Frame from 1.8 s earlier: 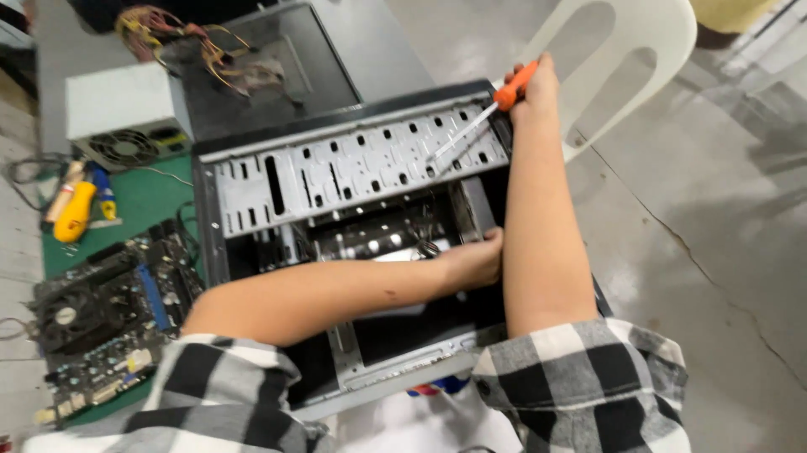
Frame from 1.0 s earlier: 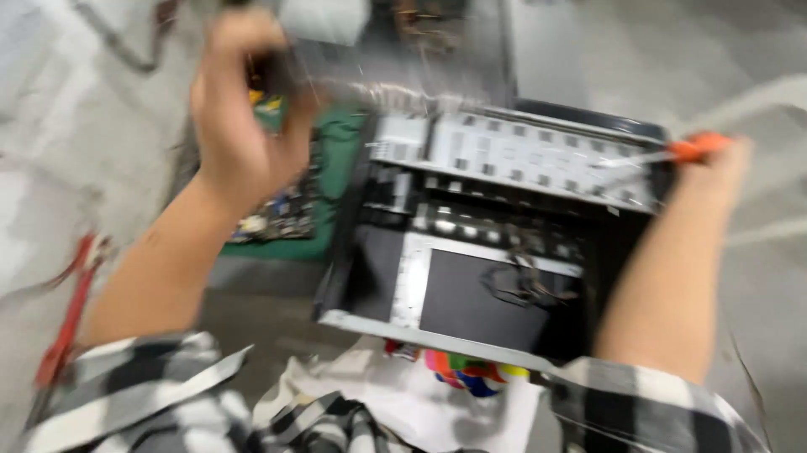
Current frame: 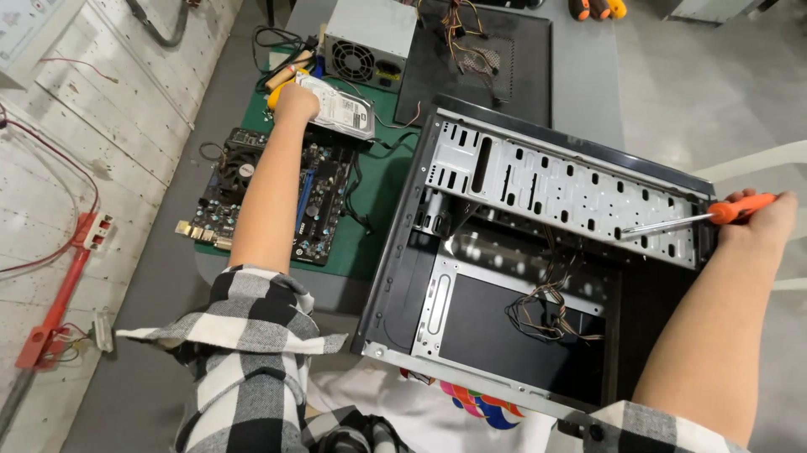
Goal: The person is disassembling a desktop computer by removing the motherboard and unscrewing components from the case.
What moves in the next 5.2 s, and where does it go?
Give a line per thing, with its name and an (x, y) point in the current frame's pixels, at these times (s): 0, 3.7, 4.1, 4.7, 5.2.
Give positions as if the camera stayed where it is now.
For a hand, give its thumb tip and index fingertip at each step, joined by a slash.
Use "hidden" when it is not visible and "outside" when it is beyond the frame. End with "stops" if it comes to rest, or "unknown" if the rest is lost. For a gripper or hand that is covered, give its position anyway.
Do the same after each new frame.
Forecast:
black computer case: (536, 258) (646, 298) (615, 289) (560, 244) (526, 197)
orange-handled screwdriver: (712, 214) outside outside outside (547, 400)
hard disk drive: (338, 111) hidden hidden (389, 120) (389, 120)
left hand: (305, 104)/(302, 100) (587, 177)/(504, 142) (519, 180)/(476, 138) (470, 140)/(417, 137) (439, 85)/(450, 62)
right hand: (779, 194)/(758, 194) outside (651, 429)/(664, 375) outside/(578, 429) (524, 400)/(519, 353)

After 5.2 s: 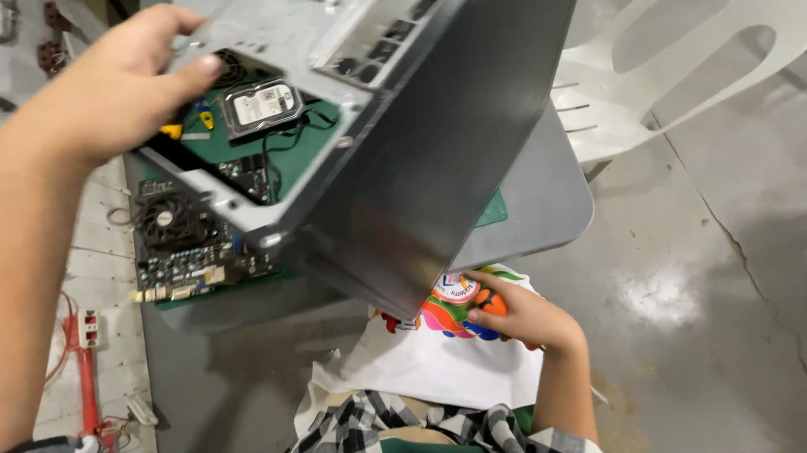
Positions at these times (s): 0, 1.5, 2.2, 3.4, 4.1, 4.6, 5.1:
black computer case: (378, 132) (491, 185) (511, 222) hidden (387, 219) (391, 191) (391, 191)
orange-handled screwdriver: (494, 306) (686, 247) (682, 158) (769, 438) (592, 386) (589, 381) (593, 376)
left hand: (215, 61)/(221, 30) (466, 347)/(425, 319) (560, 345)/(581, 350) unknown
right hand: (470, 315)/(461, 274) (719, 193)/(704, 200) (665, 167)/(667, 134) outside (600, 419)/(603, 371) (596, 409)/(600, 367) (601, 407)/(605, 366)

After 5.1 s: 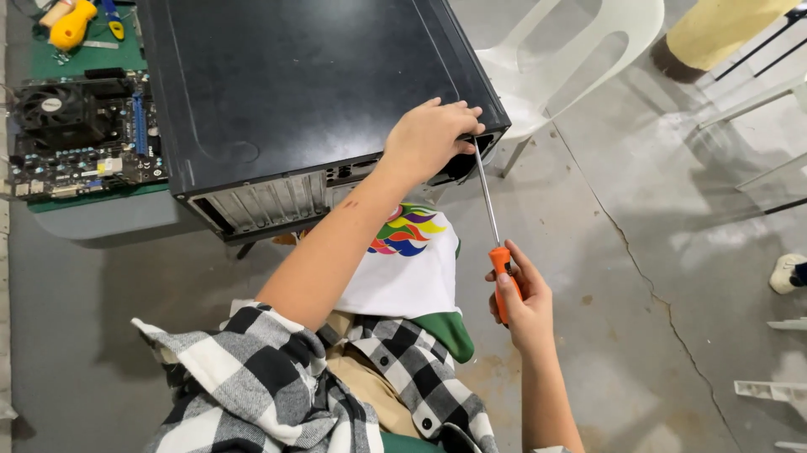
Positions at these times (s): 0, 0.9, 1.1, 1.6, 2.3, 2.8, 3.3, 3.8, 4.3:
orange-handled screwdriver: (498, 252) (509, 249) (516, 247) stops
left hand: (475, 150)/(473, 136) (472, 150)/(471, 137) (471, 151)/(471, 138) (474, 171)/(488, 144) (484, 185)/(506, 194) (463, 165)/(489, 125) (453, 142)/(483, 136) (456, 135)/(466, 147) (458, 134)/(470, 144)
right hand: (504, 275)/(508, 244) (517, 286)/(521, 241) (520, 282)/(527, 242) (528, 273)/(515, 250) (568, 302)/(538, 282) (544, 308)/(556, 275) (549, 307)/(522, 298) (555, 306)/(576, 282) (571, 312)/(608, 309)

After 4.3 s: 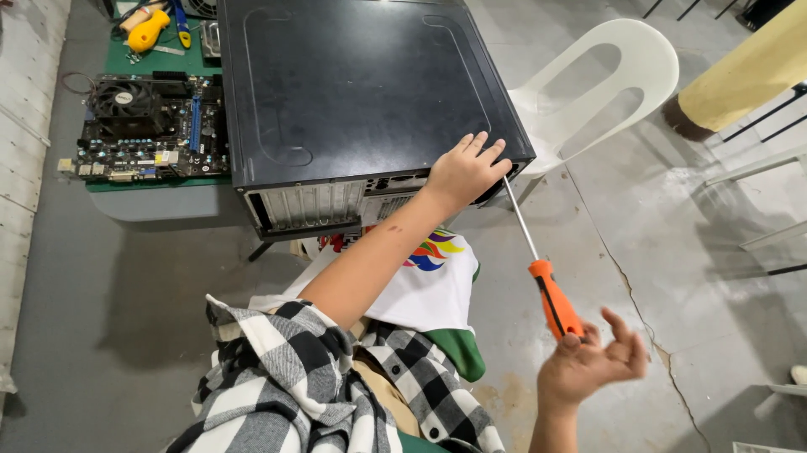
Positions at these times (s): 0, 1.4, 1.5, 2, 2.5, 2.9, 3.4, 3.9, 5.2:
orange-handled screwdriver: (538, 264) (543, 265) (542, 268) (544, 266) (543, 266) (540, 266) (537, 267) (540, 267) (574, 277)
left hand: (484, 159)/(495, 168) (490, 159)/(497, 166) (489, 159)/(496, 168) (488, 158)/(496, 168) (492, 157)/(497, 166) (489, 158)/(492, 171) (486, 156)/(493, 170) (487, 157)/(501, 165) (502, 158)/(500, 165)
right hand: (582, 331)/(618, 331) (552, 325)/(574, 302) (549, 322)/(569, 307) (553, 323)/(584, 295) (555, 329)/(582, 297) (556, 330)/(594, 299) (541, 327)/(576, 293) (548, 325)/(579, 294) (589, 330)/(608, 307)

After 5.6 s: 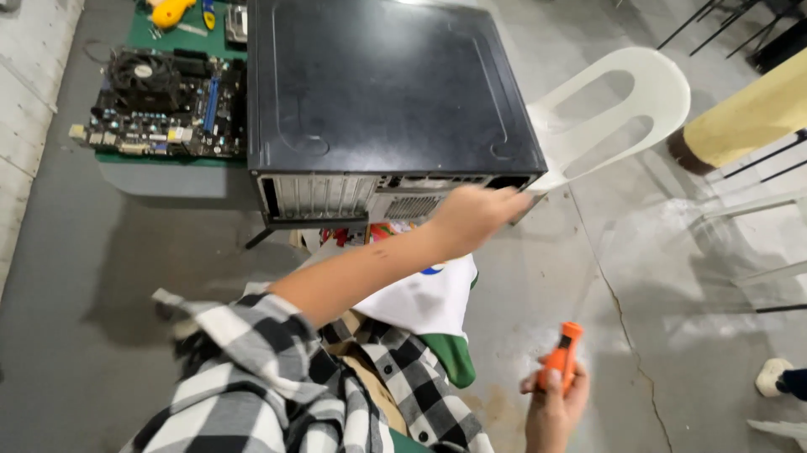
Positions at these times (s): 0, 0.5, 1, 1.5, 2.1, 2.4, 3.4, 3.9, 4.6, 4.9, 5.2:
orange-handled screwdriver: (571, 328) (399, 300) (366, 301) (356, 304) (349, 305) (349, 305) (345, 301) (338, 301) (335, 297) (337, 278) (323, 282)
left hand: (505, 204)/(516, 210) (332, 204)/(348, 212) (319, 183)/(333, 186) (317, 182)/(333, 184) (245, 160)/(256, 166) (293, 173)/(309, 166) (311, 182)/(311, 164) (307, 182)/(310, 166) (304, 165)/(292, 185) (291, 164)/(291, 165) (280, 156)/(297, 152)
right hand: (555, 369)/(562, 360) (411, 356)/(419, 312) (372, 357)/(385, 314) (356, 365)/(373, 318) (367, 379)/(372, 330) (358, 376)/(363, 332) (351, 377)/(353, 340) (342, 377)/(345, 333) (336, 380)/(346, 319) (358, 347)/(337, 330) (329, 358)/(318, 344)

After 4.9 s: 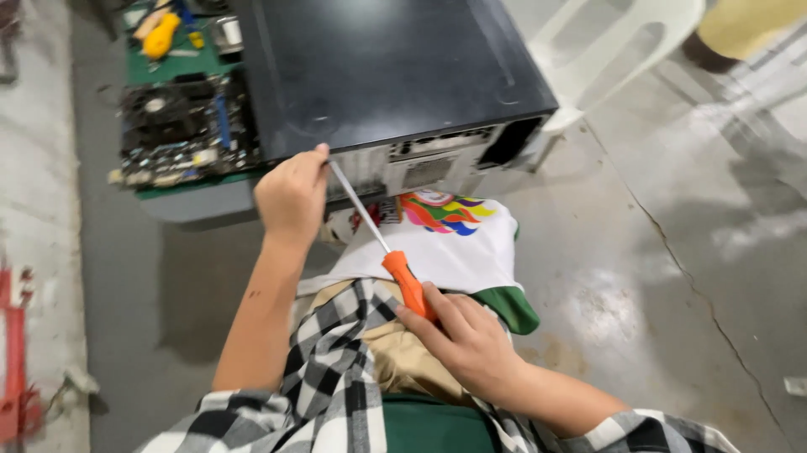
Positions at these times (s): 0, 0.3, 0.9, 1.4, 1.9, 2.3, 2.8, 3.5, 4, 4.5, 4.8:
orange-handled screwdriver: (392, 257) (382, 262) (347, 273) (348, 272) (354, 269) (355, 270) (360, 272) (370, 269) (366, 266) (381, 259) (356, 277)
left hand: (320, 159)/(321, 160) (310, 153)/(324, 146) (346, 92)/(363, 101) (349, 92)/(363, 100) (344, 89)/(357, 98) (345, 90)/(359, 98) (308, 163)/(329, 150) (306, 159)/(335, 151) (319, 154)/(328, 156) (328, 155)/(324, 158) (313, 158)/(331, 155)
right hand: (426, 316)/(405, 304) (404, 330)/(392, 319) (349, 388)/(345, 366) (362, 391)/(342, 365) (354, 376)/(356, 361) (347, 371)/(378, 356) (363, 343)/(356, 329) (367, 359)/(399, 355) (379, 363)/(376, 362) (407, 349)/(407, 339) (356, 362)/(362, 357)

